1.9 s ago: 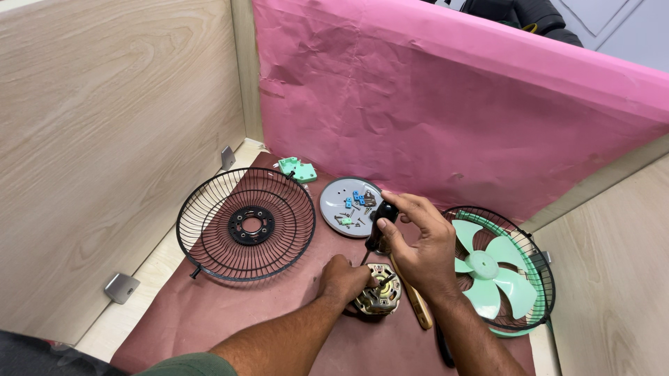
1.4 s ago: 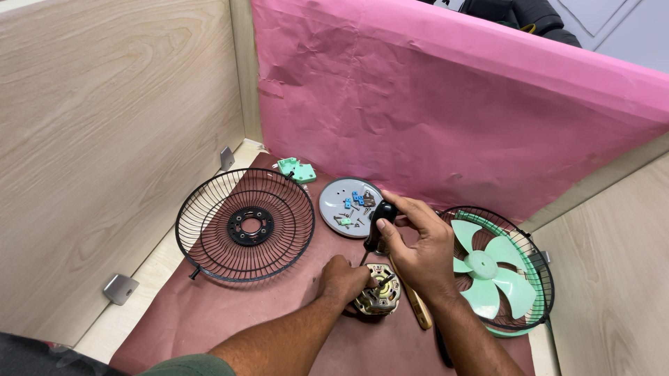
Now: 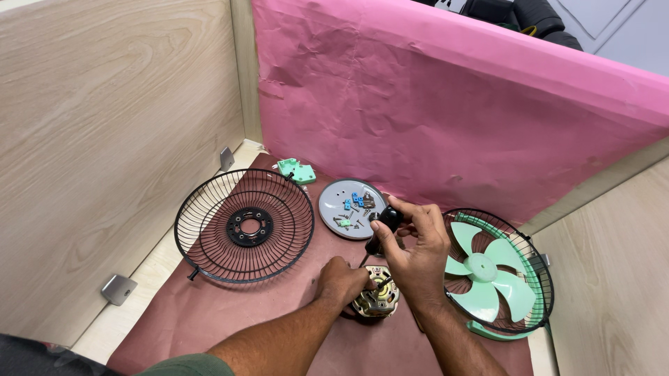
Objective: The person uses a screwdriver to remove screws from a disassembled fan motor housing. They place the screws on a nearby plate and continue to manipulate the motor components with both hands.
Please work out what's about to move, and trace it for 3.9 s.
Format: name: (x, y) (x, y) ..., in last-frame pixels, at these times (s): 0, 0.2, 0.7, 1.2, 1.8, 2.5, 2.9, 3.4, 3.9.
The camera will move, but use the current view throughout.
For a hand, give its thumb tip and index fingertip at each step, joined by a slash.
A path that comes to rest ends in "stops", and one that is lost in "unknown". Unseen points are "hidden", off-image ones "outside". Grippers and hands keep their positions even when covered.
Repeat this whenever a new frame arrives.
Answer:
left hand: (370, 284)/(359, 285) (371, 284)/(359, 285) (372, 284)/(360, 284) (372, 285)/(360, 285) (372, 284)/(361, 284) (371, 283)/(360, 284) (368, 283)/(358, 283) (372, 283)/(347, 270) (374, 285)/(359, 287)

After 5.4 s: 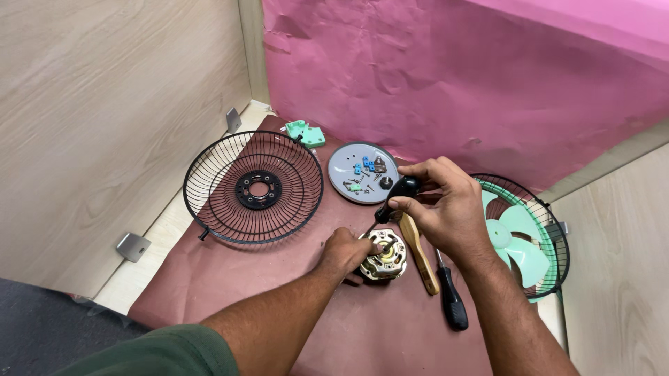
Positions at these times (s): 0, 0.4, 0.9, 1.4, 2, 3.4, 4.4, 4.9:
right hand: (388, 203)/(403, 175) (399, 192)/(423, 174) (410, 198)/(410, 174) (401, 193)/(415, 171) (390, 200)/(396, 161) (389, 198)/(405, 162) (383, 192)/(404, 162) (391, 202)/(389, 162)

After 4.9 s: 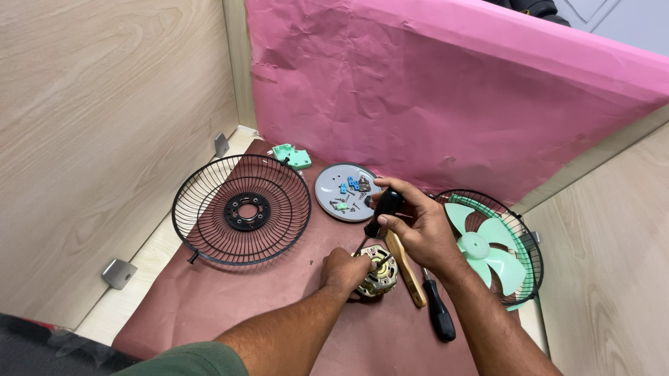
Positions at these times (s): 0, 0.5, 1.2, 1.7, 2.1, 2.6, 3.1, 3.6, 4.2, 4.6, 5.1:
black-handled screwdriver: (379, 215) (379, 218) (375, 218) (378, 220) (370, 218) (374, 218) (371, 219) (370, 223) (373, 216) (376, 219) (366, 220)
right hand: (378, 220)/(375, 182) (371, 222)/(377, 188) (367, 222)/(368, 190) (369, 216)/(376, 187) (367, 225)/(360, 186) (361, 220)/(370, 185) (367, 223)/(359, 187) (364, 227)/(362, 197) (364, 206)/(370, 177) (371, 220)/(365, 185) (354, 217)/(354, 191)

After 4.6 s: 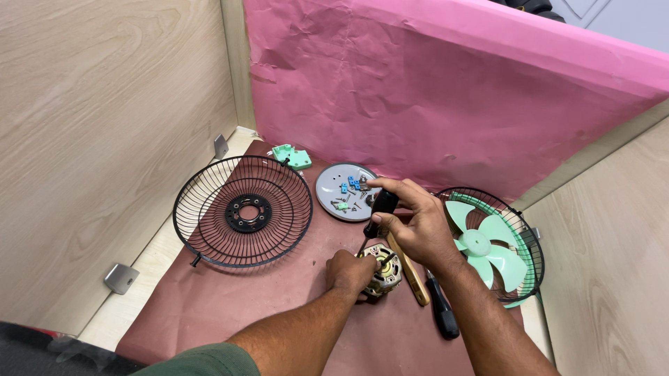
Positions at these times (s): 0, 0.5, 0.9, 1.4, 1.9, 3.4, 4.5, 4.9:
black-handled screwdriver: (377, 217) (367, 218) (369, 219) (369, 224) (371, 219) (371, 219) (446, 240) (418, 296)
left hand: (376, 265)/(365, 270) (377, 265)/(363, 272) (377, 264)/(363, 271) (376, 264)/(364, 272) (377, 266)/(363, 275) (373, 263)/(359, 267) (358, 259)/(350, 261) (362, 259)/(350, 258)
right hand: (373, 218)/(366, 183) (355, 215)/(355, 189) (359, 217)/(354, 186) (360, 225)/(358, 197) (358, 215)/(363, 184) (361, 216)/(366, 185) (468, 240)/(487, 232) (418, 313)/(427, 294)

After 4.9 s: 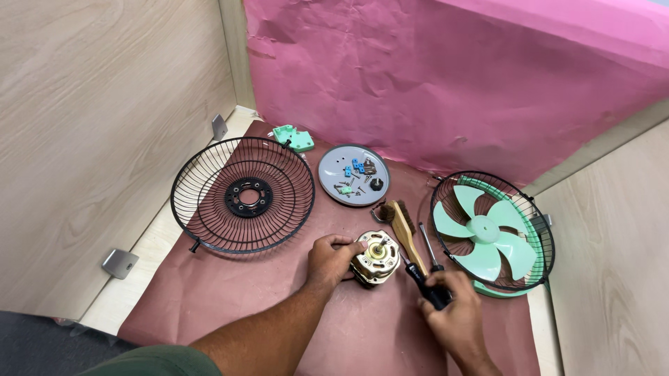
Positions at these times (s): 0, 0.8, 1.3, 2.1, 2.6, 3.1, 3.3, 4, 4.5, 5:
black-handled screwdriver: (423, 284) (414, 304) stops
small metal screw: hidden hidden hidden (357, 215) (350, 244) (348, 249) (348, 250) hidden hidden hidden
left hand: (365, 246)/(353, 243) (354, 233)/(356, 242) (340, 255)/(351, 244) (341, 263)/(349, 256) (340, 252)/(347, 259) (344, 256)/(348, 259) (345, 257)/(346, 260) (342, 258)/(349, 258) (350, 250)/(346, 255) (353, 244)/(353, 249)
right hand: (423, 300)/(433, 282) (379, 186)/(380, 179) (365, 182)/(367, 177) (365, 214)/(360, 211) (356, 241)/(352, 236) (356, 245)/(350, 239) (357, 244)/(351, 243) (354, 253)/(351, 249) (358, 236)/(354, 232) (374, 196)/(374, 191)

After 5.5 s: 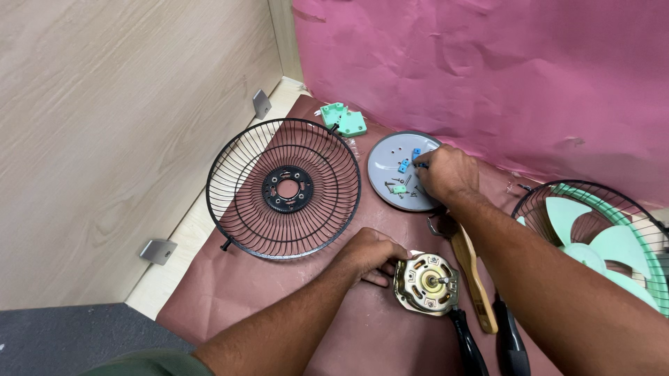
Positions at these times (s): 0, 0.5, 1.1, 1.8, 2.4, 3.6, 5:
metal fan motor: (425, 283) (424, 282) (424, 285) (426, 316) (426, 316) (427, 319) (429, 328)
left hand: (407, 255)/(405, 258) (405, 252)/(402, 258) (400, 255)/(396, 261) (390, 224)/(396, 220) (378, 256)/(378, 255) (394, 257)/(399, 257) (424, 273)/(409, 267)
right hand: (418, 175)/(416, 163) (412, 175)/(419, 165) (416, 178)/(424, 172) (398, 224)/(398, 223) (469, 274)/(476, 252) (413, 321)/(437, 263) (409, 315)/(438, 254)

